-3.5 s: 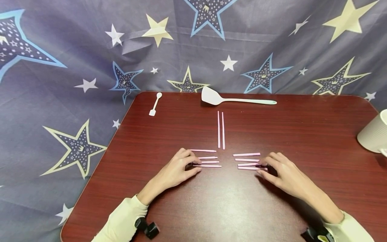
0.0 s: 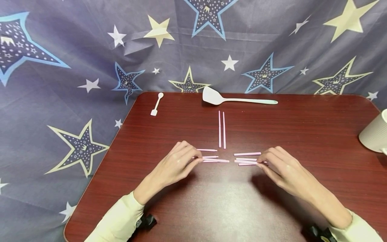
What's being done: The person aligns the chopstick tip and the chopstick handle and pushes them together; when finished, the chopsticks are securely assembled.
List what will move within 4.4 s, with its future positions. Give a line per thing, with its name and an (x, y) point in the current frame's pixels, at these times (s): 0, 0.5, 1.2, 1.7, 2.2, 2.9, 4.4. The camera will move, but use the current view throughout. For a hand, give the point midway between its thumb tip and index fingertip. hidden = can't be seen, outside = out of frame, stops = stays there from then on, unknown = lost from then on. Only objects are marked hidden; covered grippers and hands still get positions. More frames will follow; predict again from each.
pink chopstick tip: (213, 160) (215, 160) (214, 160) (214, 160) (209, 153) (225, 141) (229, 138)
pink chopstick handle: (251, 162) (248, 162) (244, 162) (242, 164) (235, 164) (231, 172) (227, 172)
left hand: (198, 159) (198, 159) (198, 159) (198, 160) (199, 148) (221, 134) (226, 134)

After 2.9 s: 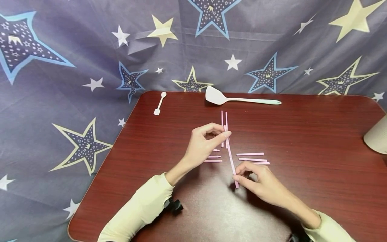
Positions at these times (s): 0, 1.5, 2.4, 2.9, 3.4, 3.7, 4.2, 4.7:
pink chopstick tip: (228, 141) (232, 138) (229, 135) (230, 129) (231, 122) (234, 119) stops
pink chopstick handle: (234, 172) (230, 172) (229, 167) (227, 160) (229, 151) (232, 147) (235, 142) (234, 141)
left hand: (224, 134) (230, 134) (228, 123) (227, 117) (230, 111) (231, 108) (229, 105) (226, 107)
right hand: (230, 178) (226, 175) (225, 177) (224, 175) (226, 166) (229, 160) (233, 152) (233, 149)

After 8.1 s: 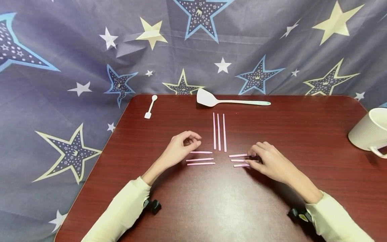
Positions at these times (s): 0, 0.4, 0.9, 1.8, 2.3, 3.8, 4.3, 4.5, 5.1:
pink chopstick tip: (201, 163) (201, 163) (201, 163) (201, 163) (201, 164) (204, 159) (208, 156) stops
pink chopstick handle: (246, 165) (246, 165) (246, 165) (246, 163) (246, 164) (241, 161) (238, 158) (239, 158) (235, 161)
left hand: (197, 140) (191, 155) (190, 164) (187, 165) (187, 165) (186, 159) (187, 155) stops
right hand: (243, 159) (246, 163) (249, 164) (249, 166) (249, 167) (252, 161) (248, 159) stops

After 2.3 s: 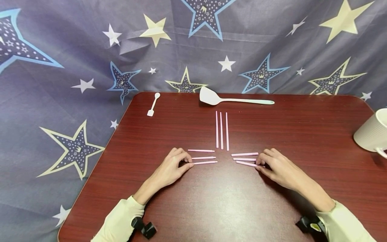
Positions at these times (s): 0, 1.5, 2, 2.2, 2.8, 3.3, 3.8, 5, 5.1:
pink chopstick tip: (204, 163) (207, 158) (211, 155) (211, 155) (212, 156) (211, 157) (211, 157) (208, 156) (208, 155)
pink chopstick handle: (250, 164) (249, 159) (246, 156) (246, 156) (243, 159) (243, 158) stops
left hand: (189, 163) (189, 157) (190, 154) stops
right hand: (252, 167) (255, 160) (251, 158) (250, 158) (249, 160) (248, 160) (248, 161) (245, 161) (243, 160)

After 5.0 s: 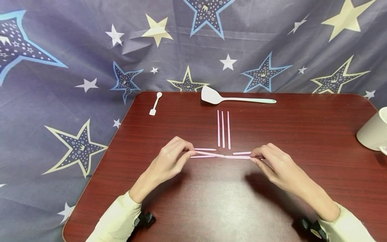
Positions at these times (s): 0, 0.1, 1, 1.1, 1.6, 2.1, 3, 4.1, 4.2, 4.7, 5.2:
pink chopstick tip: (210, 154) (209, 153) (204, 145) (207, 145) (218, 137) (224, 137) (224, 136) (221, 129) (221, 129) (226, 126) (234, 118)
pink chopstick handle: (241, 157) (241, 157) (232, 159) (233, 162) (225, 169) (225, 171) (224, 171) (221, 162) (221, 162) (225, 157) (233, 145)
left hand: (191, 152) (191, 152) (189, 139) (192, 136) (215, 132) (222, 132) (220, 133) (219, 119) (219, 119) (224, 115) (232, 108)
right hand: (246, 159) (245, 158) (235, 165) (232, 167) (221, 177) (220, 178) (219, 176) (218, 174) (218, 173) (221, 168) (228, 156)

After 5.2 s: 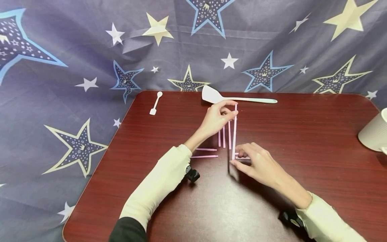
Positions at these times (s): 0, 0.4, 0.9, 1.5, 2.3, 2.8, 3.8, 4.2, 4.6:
pink chopstick handle: (234, 145) (236, 140) stops
left hand: (233, 108) (233, 105) (228, 105) (227, 107) (226, 110) (227, 111) (217, 115) (209, 129) (205, 141)
right hand: (230, 156) (232, 150) (232, 146) (233, 146) (231, 144) (232, 144) (242, 147) (247, 150) (249, 154)

